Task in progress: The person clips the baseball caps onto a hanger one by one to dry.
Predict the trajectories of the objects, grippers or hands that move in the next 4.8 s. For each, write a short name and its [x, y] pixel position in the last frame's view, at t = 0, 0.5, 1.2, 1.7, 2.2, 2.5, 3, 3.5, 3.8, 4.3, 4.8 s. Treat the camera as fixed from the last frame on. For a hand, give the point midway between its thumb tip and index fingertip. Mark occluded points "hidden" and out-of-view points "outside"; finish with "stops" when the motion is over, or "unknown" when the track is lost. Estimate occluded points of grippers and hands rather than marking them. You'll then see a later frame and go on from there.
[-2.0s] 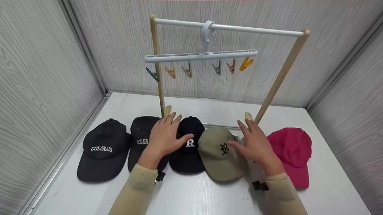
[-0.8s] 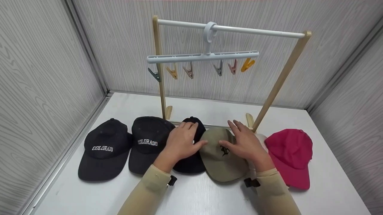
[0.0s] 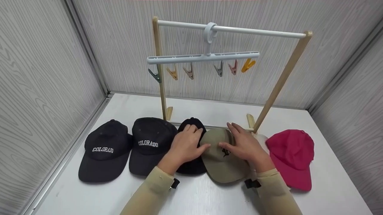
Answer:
right hand: [221, 130] [220, 131] [219, 134] [219, 134] [219, 133] [219, 133] [218, 132] [217, 134] [219, 137] stops

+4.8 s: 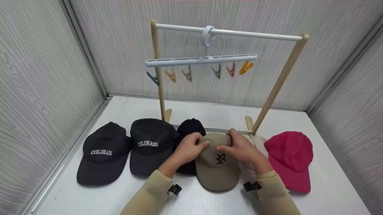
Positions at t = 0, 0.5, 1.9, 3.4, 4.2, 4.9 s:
left hand: [203, 140] [203, 140] [200, 135] [200, 134] [202, 133] [205, 128]
right hand: [219, 140] [217, 142] [219, 140] [219, 137] [218, 137] [221, 132]

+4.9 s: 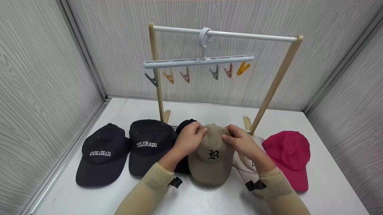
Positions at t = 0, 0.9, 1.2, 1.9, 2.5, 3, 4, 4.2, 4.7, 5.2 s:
khaki baseball cap with black R: [211, 155] [214, 146] [215, 141] [216, 135] [217, 129] [217, 123] [219, 114] stops
left hand: [204, 128] [205, 120] [206, 116] [209, 110] [209, 104] [210, 99] [213, 89] stops
right hand: [219, 132] [222, 124] [222, 120] [223, 114] [224, 108] [224, 102] [226, 94] [225, 93] [226, 93] [228, 89]

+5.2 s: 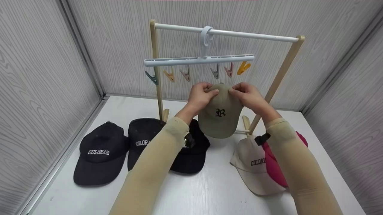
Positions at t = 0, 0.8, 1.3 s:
right hand: [228, 88] [236, 72] [240, 62]

